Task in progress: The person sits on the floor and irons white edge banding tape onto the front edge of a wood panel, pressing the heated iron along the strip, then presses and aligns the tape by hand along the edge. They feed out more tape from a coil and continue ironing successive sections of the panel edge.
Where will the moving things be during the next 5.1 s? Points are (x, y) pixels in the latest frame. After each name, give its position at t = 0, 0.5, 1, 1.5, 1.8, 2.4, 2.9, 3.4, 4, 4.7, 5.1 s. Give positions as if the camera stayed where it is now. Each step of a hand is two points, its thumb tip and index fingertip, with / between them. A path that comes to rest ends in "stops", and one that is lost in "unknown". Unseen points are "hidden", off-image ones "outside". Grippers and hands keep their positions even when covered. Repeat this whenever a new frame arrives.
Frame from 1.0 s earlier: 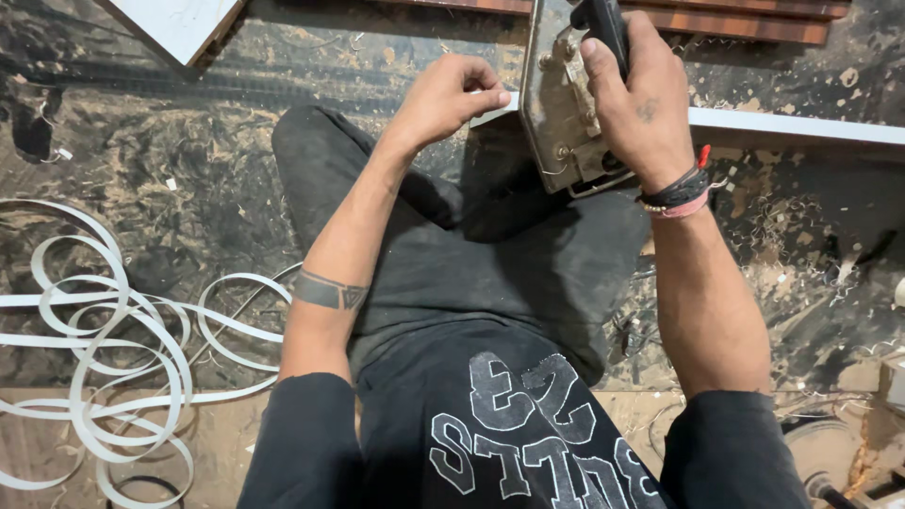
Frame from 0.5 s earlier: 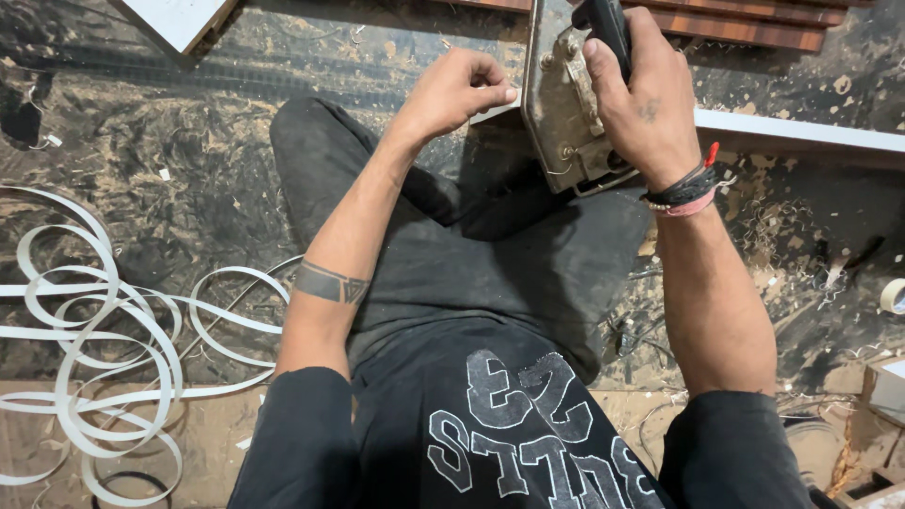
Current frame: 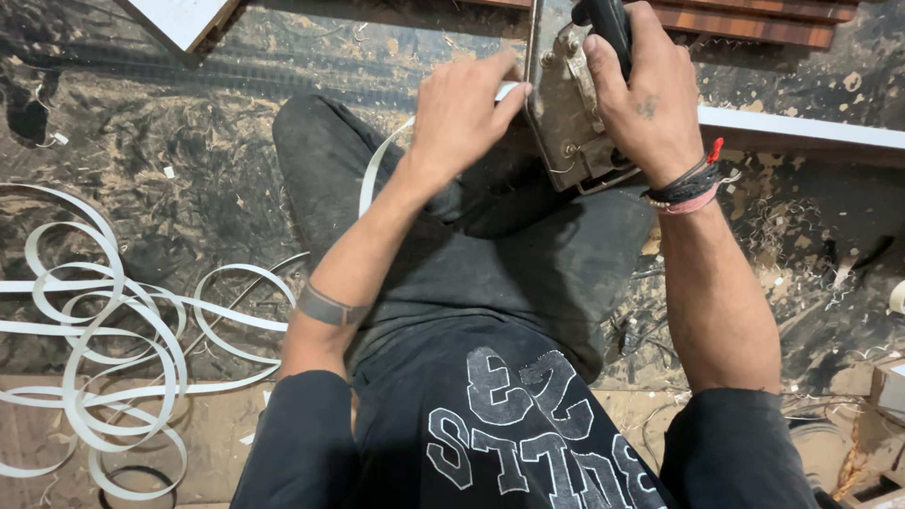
metal clothes iron with black handle: (580, 89) (580, 91) (589, 90) (753, 124) (792, 189) (651, 221) (676, 207) stops
dark wood panel with white-banded edge: (714, 143) (714, 143) (727, 137) (801, 137) (795, 141) (789, 137) (776, 132) (759, 125) (720, 134) (727, 134) (729, 133)
loose coil of white edge banding tape: (127, 339) (124, 339) (140, 306) stops
left hand: (522, 92)/(505, 83) (454, 122)/(452, 73) (513, 117)/(518, 82) (520, 106)/(520, 81) (507, 107)/(507, 83) (493, 107)/(494, 83) (501, 111)/(502, 89) (507, 105)/(504, 74) (610, 69)/(567, 55) (684, 127)/(678, 46) (543, 127)/(537, 84)
right hand: (593, 41)/(608, 11) (589, 42)/(607, 14) (593, 41)/(616, 25) (791, 82)/(795, 88) (828, 173)/(826, 174) (654, 196)/(654, 195) (731, 80)/(727, 76) (570, 25)/outside (691, 58)/(680, 100) (686, 63)/(681, 90) (645, 67)/(651, 83)

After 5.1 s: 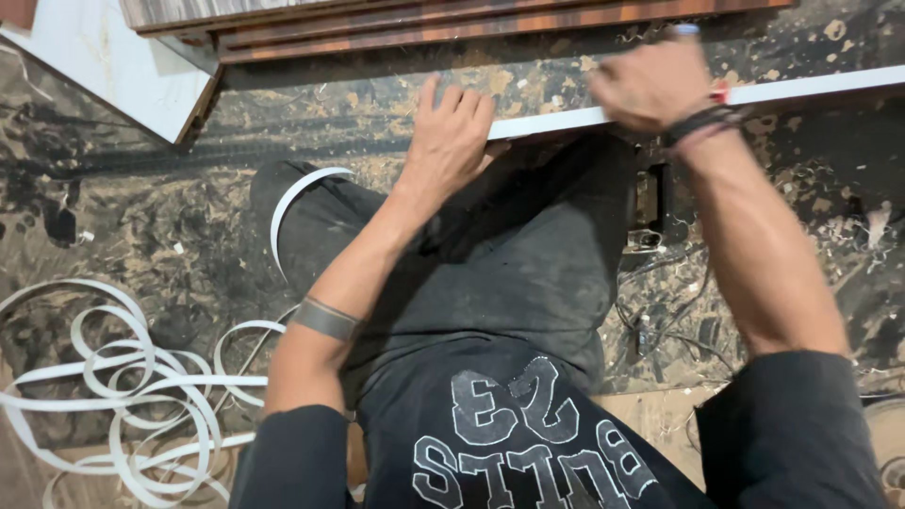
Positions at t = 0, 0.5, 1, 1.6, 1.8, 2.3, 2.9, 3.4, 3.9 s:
dark wood panel with white-banded edge: (686, 117) (704, 118) (667, 119) (665, 120) (665, 120) (691, 113) (695, 107) (696, 126) (735, 103)
loose coil of white edge banding tape: (149, 389) (149, 389) (149, 389) (149, 389) (149, 389) (149, 389) (149, 389) (149, 389) (121, 389)
left hand: (498, 148)/(480, 110) (499, 147)/(476, 103) (492, 147)/(468, 102) (619, 130)/(654, 71) (494, 143)/(490, 76) (478, 147)/(466, 87) (474, 135)/(466, 80) (366, 171)/(360, 158) (399, 191)/(385, 173)
right hand: (587, 70)/(603, 82) (601, 47)/(621, 64) (484, 98)/(499, 72) (695, 77)/(683, 63) (690, 78)/(680, 67) (491, 128)/(495, 71) (466, 122)/(474, 61) (536, 137)/(543, 106) (456, 202)/(451, 186)

